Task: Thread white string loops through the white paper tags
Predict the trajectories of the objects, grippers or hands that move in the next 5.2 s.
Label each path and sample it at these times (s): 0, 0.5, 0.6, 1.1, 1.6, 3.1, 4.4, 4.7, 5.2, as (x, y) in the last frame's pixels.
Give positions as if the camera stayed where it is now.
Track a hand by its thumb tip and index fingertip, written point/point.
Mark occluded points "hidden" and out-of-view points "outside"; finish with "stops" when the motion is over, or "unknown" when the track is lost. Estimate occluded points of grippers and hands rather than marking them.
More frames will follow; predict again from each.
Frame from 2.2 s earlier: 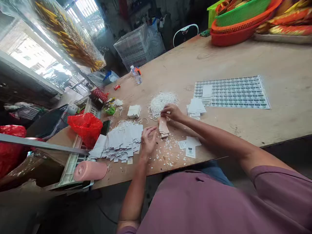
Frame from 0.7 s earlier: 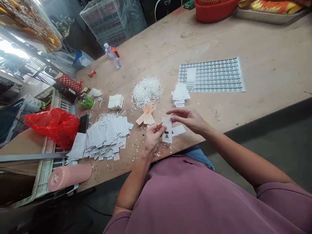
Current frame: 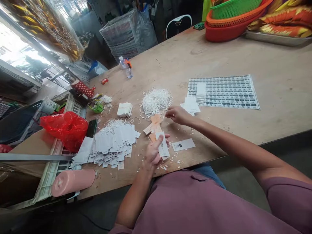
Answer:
white printed paper tag: (162, 144) (153, 147) (154, 146) (144, 134) (152, 126) (133, 137) (174, 108) (174, 112) (174, 137)
peach paper tag: (154, 138) (145, 140) (145, 139) (137, 125) hidden hidden (159, 113) (158, 114) (160, 133)
white string loop: (165, 115) (171, 117) (170, 114) (168, 102) (169, 97) (149, 123) (180, 108) (183, 110) (185, 134)
left hand: (165, 134)/(168, 136) (158, 136)/(159, 137) (157, 136)/(160, 136) (152, 122)/(153, 120) (162, 120)/(164, 119) (148, 127)/(148, 127) (181, 106)/(177, 112) (184, 112)/(179, 116) (184, 134)/(181, 138)
right hand: (166, 116)/(165, 120) (171, 116)/(171, 116) (172, 115)/(171, 115) (167, 100)/(167, 101) (172, 90)/(173, 90) (152, 121)/(150, 125) (184, 105)/(181, 108) (188, 111)/(182, 108) (187, 135)/(184, 134)

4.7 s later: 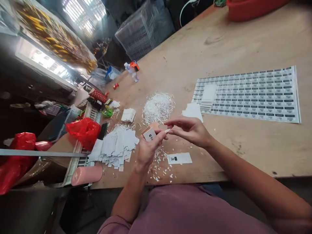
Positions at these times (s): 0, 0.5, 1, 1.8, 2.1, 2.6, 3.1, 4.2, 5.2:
white printed paper tag: (151, 136) (151, 158) (143, 165) (147, 158) (158, 161) (169, 170) (176, 172) (180, 171) (180, 173)
peach paper tag: (146, 131) (147, 151) (141, 160) (144, 151) (156, 151) (168, 156) (172, 170) (175, 186) (177, 191)
white string loop: (167, 131) (167, 156) (167, 161) (174, 158) (180, 158) (183, 166) (183, 162) (186, 165) (187, 161)
left hand: (167, 134)/(166, 135) (165, 157)/(166, 159) (157, 165)/(157, 165) (158, 159)/(156, 159) (172, 164)/(168, 161) (179, 163)/(184, 167) (180, 169)/(183, 168) (179, 159)/(190, 172) (179, 156)/(191, 167)
right hand: (169, 134)/(166, 128) (167, 160)/(167, 156) (173, 161)/(174, 158) (188, 159)/(188, 157) (191, 161)/(187, 154) (187, 164)/(184, 166) (183, 162)/(184, 164) (187, 165)/(186, 167) (190, 160)/(187, 162)

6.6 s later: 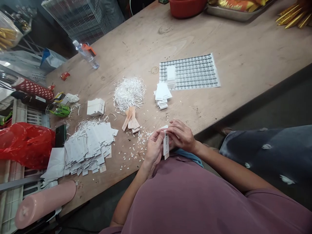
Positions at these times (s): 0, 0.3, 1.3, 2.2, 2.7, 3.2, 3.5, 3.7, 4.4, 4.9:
white printed paper tag: (166, 144) (165, 144) (161, 145) (162, 147) (160, 150) (162, 136) (167, 135) (171, 138) (163, 135) (161, 138)
peach paper tag: (166, 156) (164, 155) (159, 151) (160, 152) (158, 156) (162, 138) (166, 137) (171, 141) (164, 138) (161, 140)
white string loop: (165, 131) (165, 133) (165, 134) (161, 136) (160, 138) (160, 134) (162, 132) (167, 138) (161, 135) (160, 136)
left hand: (165, 131)/(166, 130) (167, 135)/(166, 134) (164, 136)/(166, 137) (162, 138)/(163, 133) (160, 139)/(160, 139) (149, 134)/(148, 132) (149, 136)/(146, 136) (150, 142)/(148, 144) (146, 139)/(145, 141) (144, 144)/(144, 146)
right hand: (168, 132)/(165, 133) (167, 131)/(167, 134) (166, 134)/(165, 137) (163, 139)/(162, 139) (159, 143)/(159, 143) (170, 133)/(168, 133) (172, 130)/(169, 128) (176, 131)/(173, 129) (171, 129)/(170, 126) (170, 134)/(169, 130)

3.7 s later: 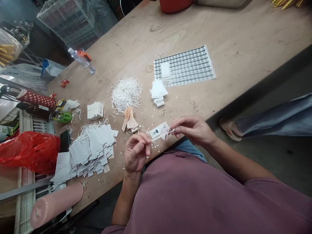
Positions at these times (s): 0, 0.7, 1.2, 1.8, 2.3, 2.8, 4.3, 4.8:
white printed paper tag: (165, 134) (158, 132) (156, 135) (157, 130) (157, 131) (153, 139) stops
peach paper tag: (166, 136) (159, 134) (156, 136) hidden hidden hidden hidden hidden
white string loop: (162, 135) (156, 132) (155, 133) (155, 131) (153, 132) (152, 137) (152, 136) (154, 138)
left hand: (145, 139)/(144, 141) (142, 137)/(142, 139) (140, 141)/(141, 143) (138, 140)/(138, 142) (142, 136)/(143, 135) (147, 144)/(145, 147) (154, 140)/(152, 143) (158, 140)/(155, 143)
right hand: (170, 127)/(168, 125) (166, 126)/(166, 123) (164, 130)/(164, 126) (165, 128)/(166, 125) (162, 131)/(163, 127) (159, 133)/(161, 132) (155, 132)/(152, 135) (156, 136)/(153, 138)

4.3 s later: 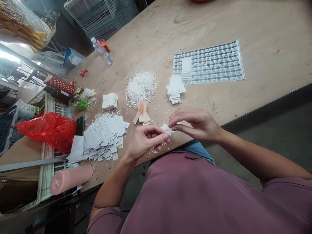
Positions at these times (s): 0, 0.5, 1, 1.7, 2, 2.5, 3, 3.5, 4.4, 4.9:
white printed paper tag: (165, 133) (167, 134) (166, 137) (160, 135) (142, 142) (91, 137) hidden hidden hidden hidden
white printed paper tag: (169, 127) (169, 127) (169, 127) (169, 127) (169, 127) (169, 127) (169, 127) (169, 127) (167, 125) (142, 128)
peach paper tag: hidden hidden hidden hidden hidden (138, 119) (138, 119) (142, 123) (155, 126) (135, 123)
peach paper tag: hidden hidden hidden hidden hidden hidden (149, 116) (154, 112) stops
white string loop: (169, 131) (170, 133) (169, 133) (163, 126) (142, 122) (89, 129) hidden hidden hidden hidden
left hand: (171, 135)/(167, 138) (174, 136)/(170, 139) (171, 136)/(168, 136) (161, 138)/(161, 138) (145, 139)/(141, 128) (95, 135)/(93, 129) (131, 117)/(130, 111) (141, 117)/(136, 116) (167, 129)/(161, 125) (143, 122)/(145, 120)
right hand: (172, 127)/(170, 130) (173, 132)/(170, 134) (171, 133)/(168, 132) (163, 127)/(163, 125) (142, 119)/(144, 117) (103, 105)/(99, 105) (139, 109)/(140, 106) (163, 115)/(165, 117) (171, 119)/(169, 113) (147, 99)/(147, 100)

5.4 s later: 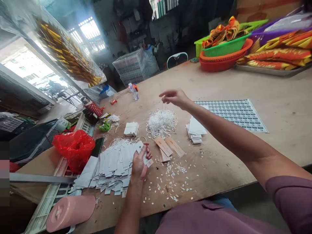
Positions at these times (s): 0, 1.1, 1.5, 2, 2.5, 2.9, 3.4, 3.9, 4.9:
white printed paper tag: (143, 153) (198, 152) (201, 166) (196, 169) (189, 170) (185, 170) (182, 170) (184, 170) (173, 170)
peach paper tag: hidden hidden hidden hidden hidden (185, 162) hidden hidden (178, 189)
white string loop: (162, 105) (220, 152) (230, 153) (213, 169) (206, 170) (201, 168) (196, 169) (200, 174) (197, 172)
left hand: (148, 145)/(148, 144) (212, 149)/(213, 148) (223, 170)/(220, 171) (216, 173)/(214, 177) (209, 171)/(206, 173) (205, 174)/(197, 163) (200, 170)/(194, 171) (203, 175)/(196, 176) (191, 175)/(182, 175)
right hand: (161, 98)/(160, 97) (228, 147)/(221, 142) (243, 150)/(237, 146) (225, 163)/(220, 156) (208, 171)/(207, 169) (204, 171)/(201, 172) (200, 171)/(197, 172) (202, 174)/(200, 175) (206, 171)/(201, 168)

